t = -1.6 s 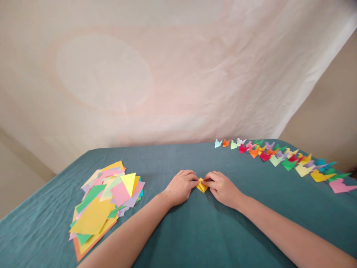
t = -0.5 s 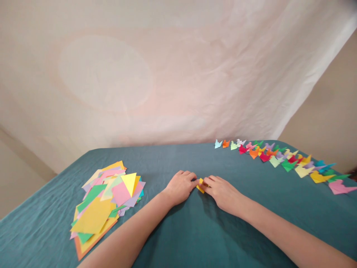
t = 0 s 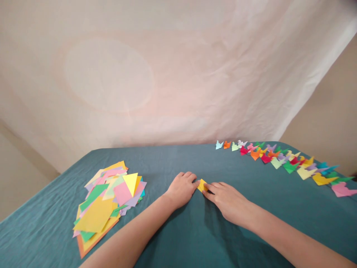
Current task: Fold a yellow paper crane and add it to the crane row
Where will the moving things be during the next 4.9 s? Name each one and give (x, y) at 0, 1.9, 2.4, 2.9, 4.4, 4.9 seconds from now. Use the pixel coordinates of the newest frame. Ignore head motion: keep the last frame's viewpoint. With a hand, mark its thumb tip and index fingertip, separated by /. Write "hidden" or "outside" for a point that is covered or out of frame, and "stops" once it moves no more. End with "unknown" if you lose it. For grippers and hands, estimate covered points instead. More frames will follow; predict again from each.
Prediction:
small folded yellow origami paper: (202, 186) (204, 187) (203, 188) (206, 180) (209, 177) (211, 181)
left hand: (196, 187)/(201, 185) (207, 190)/(205, 181) (205, 192)/(203, 181) (208, 183)/(204, 184) (208, 180)/(206, 183) (208, 180)/(207, 181)

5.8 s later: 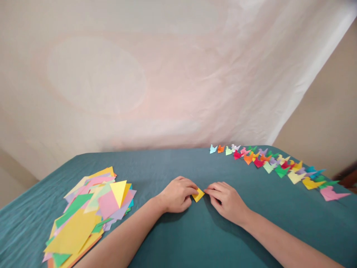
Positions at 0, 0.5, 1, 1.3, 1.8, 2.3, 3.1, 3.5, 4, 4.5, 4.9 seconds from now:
left hand: (191, 198)/(202, 197) (199, 205)/(203, 194) (199, 205)/(203, 194) (199, 204)/(203, 193) (201, 204)/(203, 189) (200, 203)/(202, 189) (195, 195)/(201, 187) (193, 194)/(201, 188) (192, 192)/(201, 186) (193, 194)/(199, 188) (195, 193)/(198, 188)
right hand: (213, 195)/(204, 194) (213, 201)/(204, 200) (212, 201)/(204, 199) (211, 201)/(204, 200) (211, 200)/(201, 198) (210, 200)/(200, 195) (211, 198)/(201, 198) (207, 204)/(199, 203) (206, 203)/(197, 202) (210, 192)/(202, 191) (205, 191)/(201, 190)

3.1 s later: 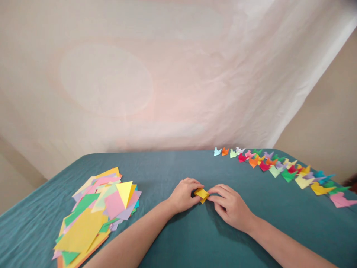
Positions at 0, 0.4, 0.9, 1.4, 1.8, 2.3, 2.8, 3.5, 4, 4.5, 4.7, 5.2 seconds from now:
left hand: (201, 197)/(206, 189) (199, 196)/(206, 190) (197, 194)/(206, 188) (199, 196)/(204, 191) (200, 195)/(204, 190) (202, 195)/(205, 190) (202, 195)/(205, 189) (201, 195)/(205, 187) (201, 195)/(205, 186) (202, 190)/(206, 188) stops
right hand: (217, 201)/(207, 200) (213, 206)/(205, 205) (212, 205)/(203, 204) (216, 195)/(208, 193) (210, 193)/(206, 192) (208, 191)/(202, 191) (204, 192)/(202, 191) (203, 192)/(201, 189) (203, 191)/(201, 189) stops

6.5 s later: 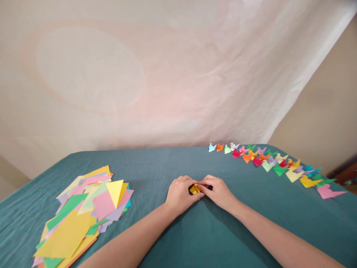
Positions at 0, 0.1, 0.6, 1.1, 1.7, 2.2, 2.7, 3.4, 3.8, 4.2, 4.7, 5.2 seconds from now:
left hand: (202, 194)/(201, 186) (200, 194)/(200, 186) (198, 193)/(200, 187) (197, 193)/(200, 191) (198, 196)/(201, 191) (200, 199)/(202, 191) (199, 189)/(202, 189) (198, 193)/(201, 192) (199, 193)/(201, 192) (205, 202)/(202, 191) (204, 206)/(202, 192) (203, 209)/(203, 195)
right hand: (199, 186)/(196, 186) (200, 186)/(196, 186) (201, 188)/(197, 188) (202, 188)/(201, 190) (207, 186)/(202, 188) (209, 187)/(202, 187) (209, 194)/(204, 195) (207, 196)/(206, 195) (207, 195)/(207, 195) (208, 191)/(205, 191) (209, 191)/(201, 188) (210, 191)/(197, 187)

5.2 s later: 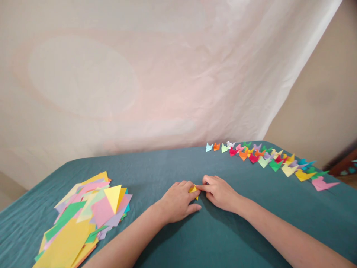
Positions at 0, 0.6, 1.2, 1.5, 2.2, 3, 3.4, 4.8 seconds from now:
left hand: (201, 209)/(201, 195) (200, 219)/(202, 202) (198, 227)/(202, 199) (196, 224)/(199, 196) (197, 217)/(196, 191) (194, 211)/(195, 192) (191, 194)/(195, 195) (192, 192)/(195, 189)
right hand: (208, 191)/(195, 188) (208, 191)/(195, 188) (206, 191)/(197, 188) (206, 190)/(197, 189) (204, 192)/(194, 191) (212, 201)/(194, 202) (215, 199)/(199, 204) (204, 190)/(196, 189)

